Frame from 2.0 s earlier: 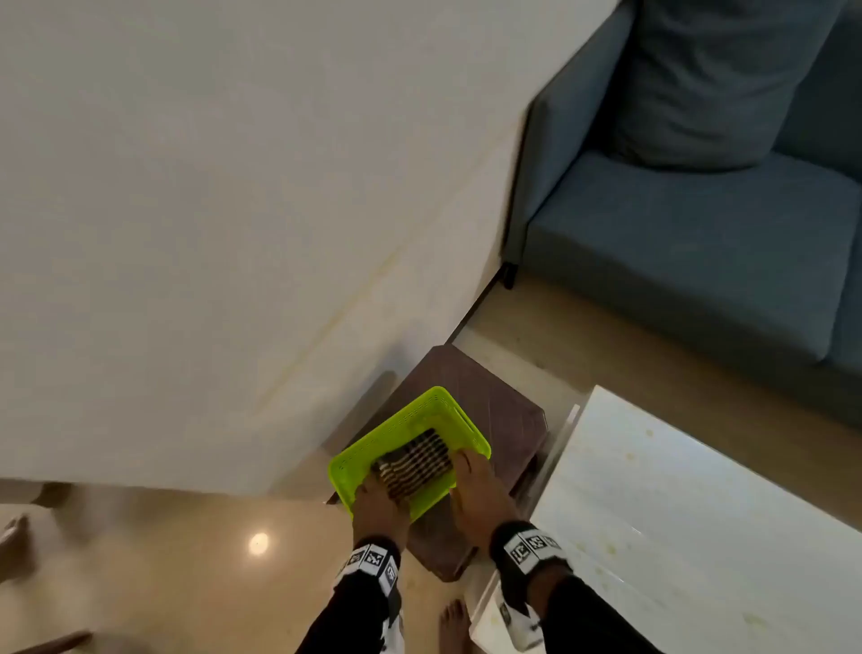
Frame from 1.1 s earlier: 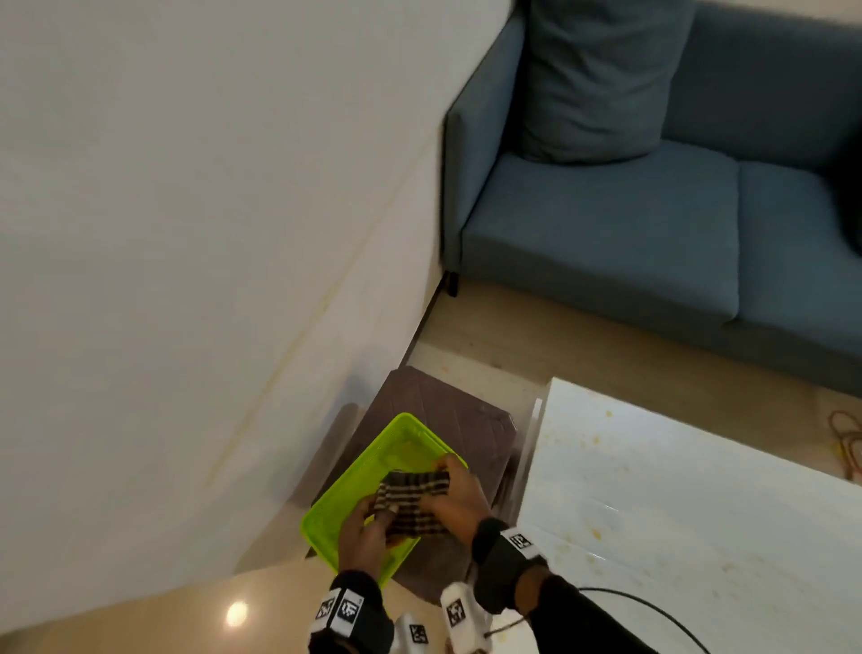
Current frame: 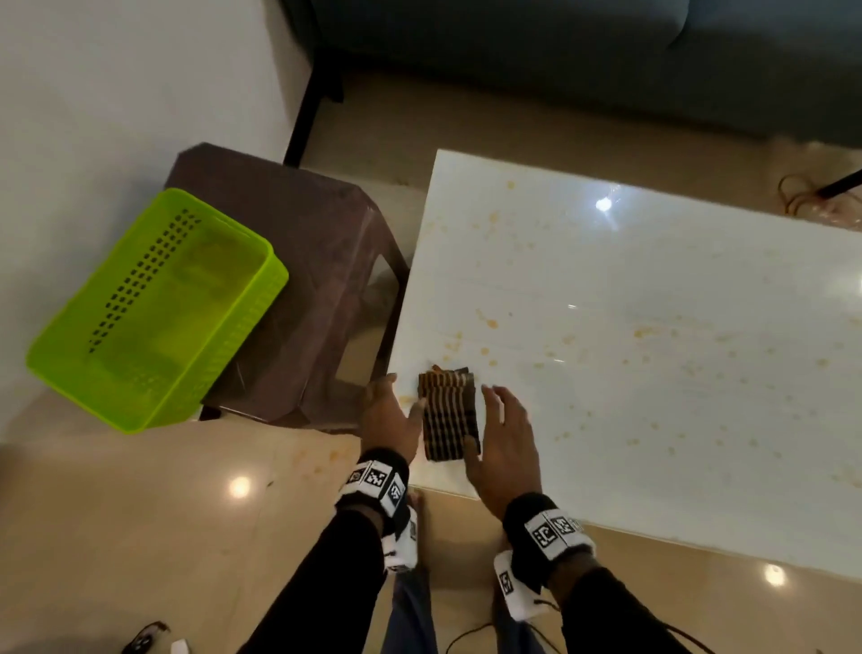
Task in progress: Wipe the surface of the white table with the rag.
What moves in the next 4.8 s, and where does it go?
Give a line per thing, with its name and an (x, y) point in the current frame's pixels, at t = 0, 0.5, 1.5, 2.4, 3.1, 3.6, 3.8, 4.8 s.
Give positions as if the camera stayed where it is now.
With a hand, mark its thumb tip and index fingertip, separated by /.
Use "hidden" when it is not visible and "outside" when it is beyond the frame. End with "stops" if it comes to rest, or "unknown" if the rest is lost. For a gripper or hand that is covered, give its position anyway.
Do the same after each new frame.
brown checkered rag: (448, 413) (422, 413) (420, 327) (404, 430) (414, 396) (436, 423) (463, 297) (473, 358)
left hand: (425, 396)/(398, 376) (364, 389)/(382, 407) (332, 382)/(374, 405) (346, 373)/(379, 400) (357, 375)/(384, 398) (384, 409)/(383, 407) stops
right hand: (470, 438)/(486, 389) (384, 448)/(404, 404) (392, 354)/(411, 316) (378, 470)/(390, 421) (397, 429)/(404, 384) (415, 456)/(428, 412) (435, 316)/(460, 281) (440, 377)/(469, 340)

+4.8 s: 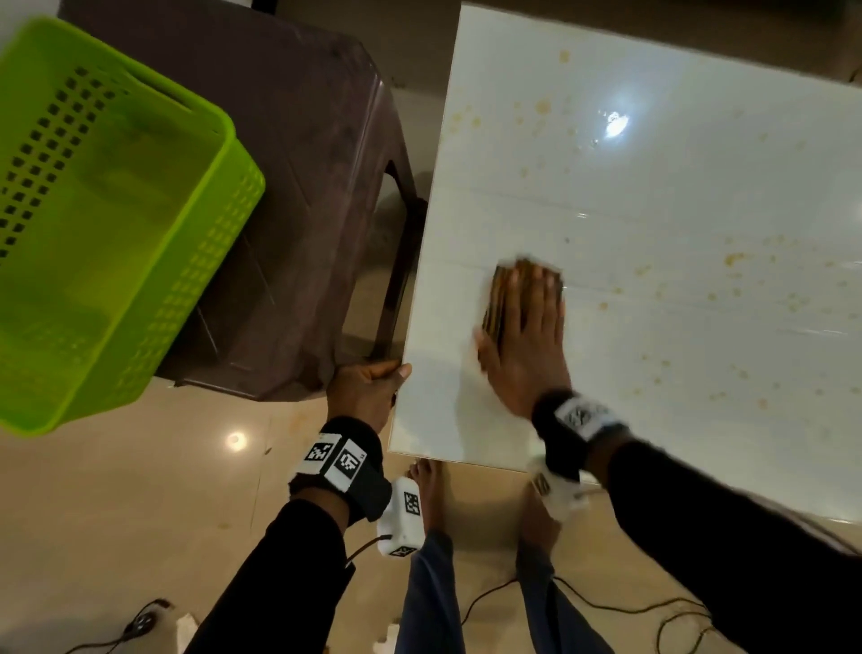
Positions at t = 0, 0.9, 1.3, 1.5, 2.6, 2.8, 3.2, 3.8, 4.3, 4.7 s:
brown checkered rag: (524, 299) (590, 416) (703, 440) (542, 395) (683, 311) (529, 278) (534, 250) (607, 225) (660, 240) (591, 385)
left hand: (410, 370)/(408, 359) (467, 414)/(439, 295) (491, 427)/(449, 269) (494, 431)/(448, 270) (494, 429)/(447, 265) (496, 426)/(447, 266) (496, 422)/(445, 268) (499, 424)/(445, 269) (502, 425)/(447, 265) (505, 430)/(453, 265)
right hand: (481, 326)/(516, 277) (544, 431)/(596, 402) (647, 446)/(704, 426) (505, 425)/(541, 377) (634, 336)/(690, 300) (518, 330)/(527, 265) (516, 292)/(529, 236) (581, 263)/(596, 204) (632, 270)/(661, 220) (579, 427)/(600, 371)

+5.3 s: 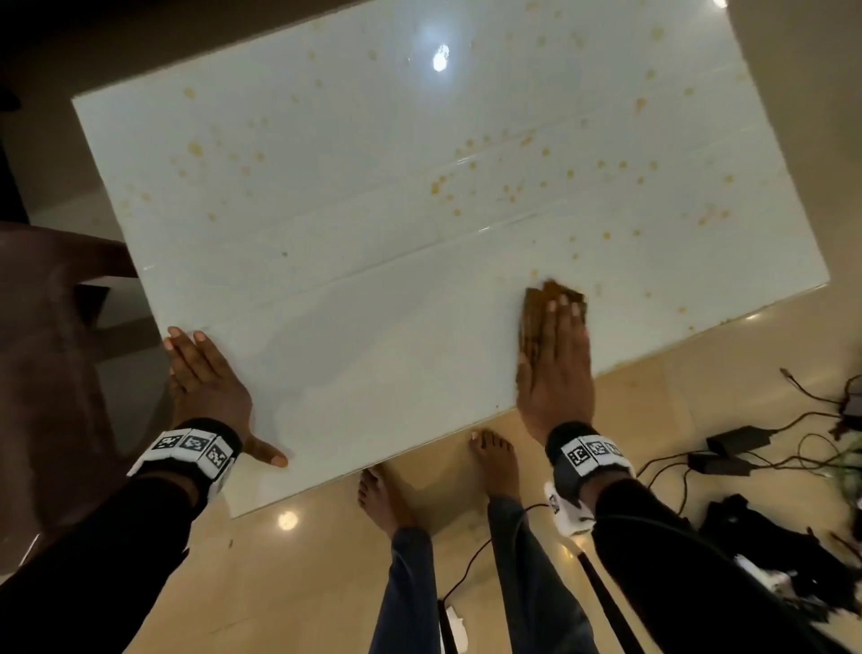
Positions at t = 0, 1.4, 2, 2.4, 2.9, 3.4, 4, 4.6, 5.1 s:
brown checkered rag: (554, 320) (497, 279) (381, 270) (319, 290) (465, 169) (386, 196) (443, 239) (528, 333) (548, 315)
right hand: (524, 354)/(552, 309) (470, 318)/(492, 272) (396, 310)/(374, 265) (343, 320)/(315, 281) (437, 220)/(457, 160) (366, 232)/(380, 185) (412, 276)/(437, 229) (513, 378)/(518, 324) (547, 360)/(547, 309)

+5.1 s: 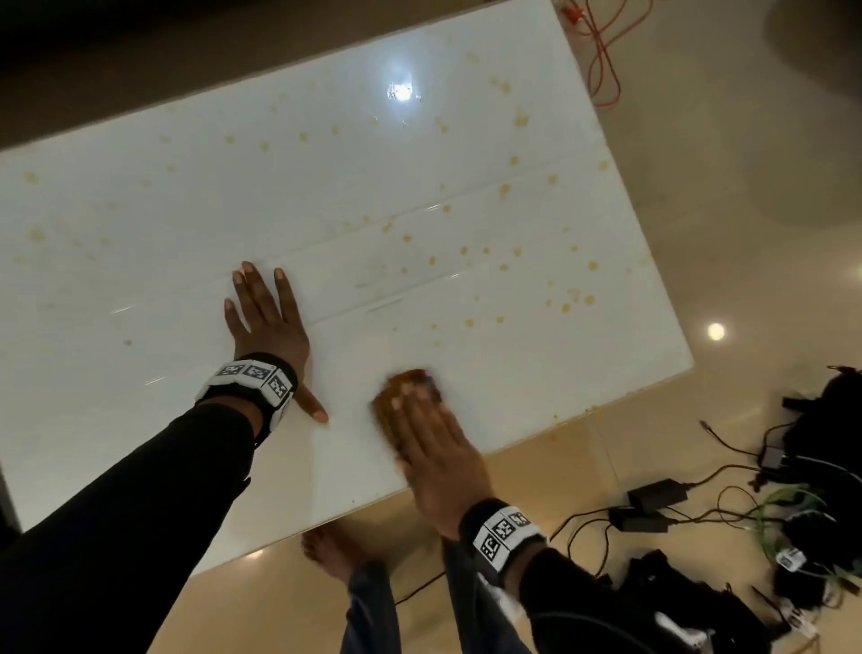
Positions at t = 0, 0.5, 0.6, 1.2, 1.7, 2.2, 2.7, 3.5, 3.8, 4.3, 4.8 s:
brown checkered rag: (407, 406) (359, 365) (438, 304) (328, 308) (401, 230) (326, 276) (445, 214) (466, 270) (398, 343) (483, 384) (516, 386)
right hand: (404, 453)/(404, 400) (394, 398)/(352, 356) (439, 347)/(430, 295) (340, 353)/(309, 312) (379, 266)/(393, 216) (350, 318)/(312, 268) (447, 248)/(441, 198) (490, 317)/(464, 262) (427, 384)/(391, 335) (497, 423)/(482, 375) (540, 418)/(520, 379)

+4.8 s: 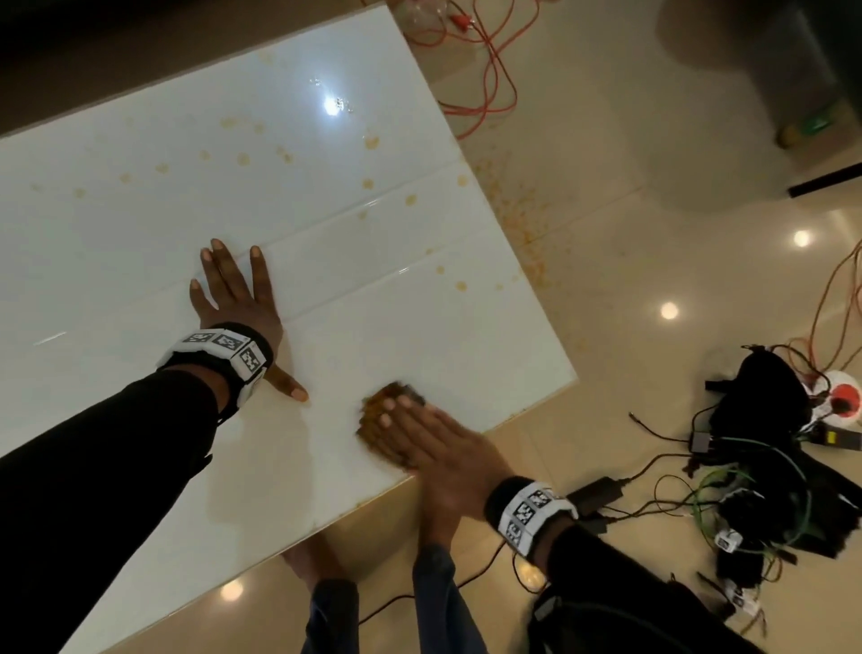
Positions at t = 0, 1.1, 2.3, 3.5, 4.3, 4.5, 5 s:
brown checkered rag: (393, 422) (549, 335) (490, 257) (335, 229) (373, 46) (360, 21) (360, 66)
right hand: (425, 451)/(391, 416) (522, 350)/(560, 322) (473, 293)/(481, 244) (347, 268)/(328, 216) (364, 79)/(363, 36) (350, 47)/(354, 11) (349, 91)/(350, 51)

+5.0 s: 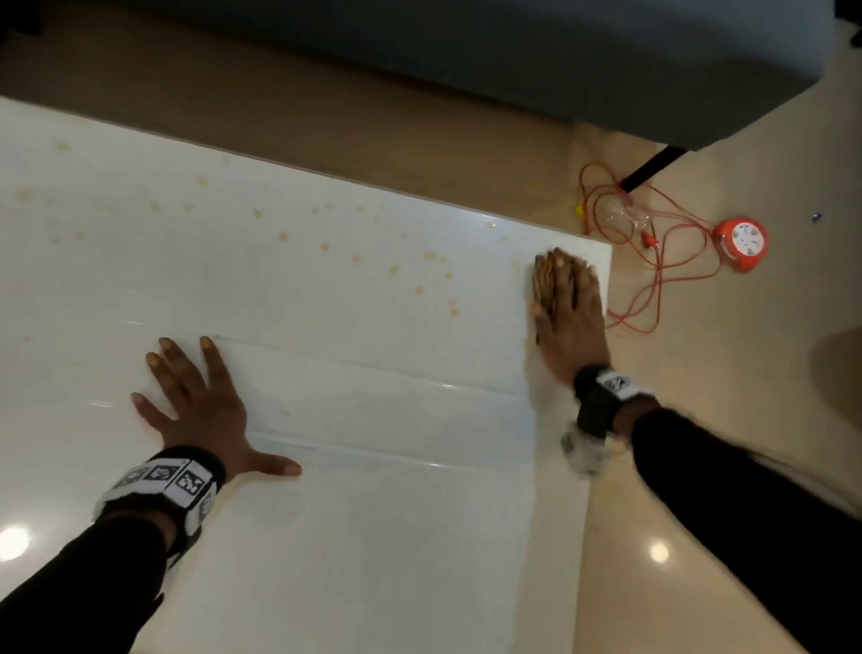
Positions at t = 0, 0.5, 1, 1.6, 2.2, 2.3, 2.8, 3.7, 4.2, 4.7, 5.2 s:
brown checkered rag: (562, 283) (509, 326) (504, 351) (484, 297) (453, 252) (456, 212) (426, 210) (353, 322) (326, 340) (295, 327) (284, 261)
right hand: (540, 298)/(560, 263) (492, 350)/(499, 306) (481, 376)/(503, 332) (459, 324)/(482, 283) (429, 275)/(451, 237) (434, 228)/(463, 197) (405, 232)/(432, 199) (327, 356)/(358, 309) (295, 377)/(328, 327) (262, 359)/(297, 310) (254, 286)/(290, 243)

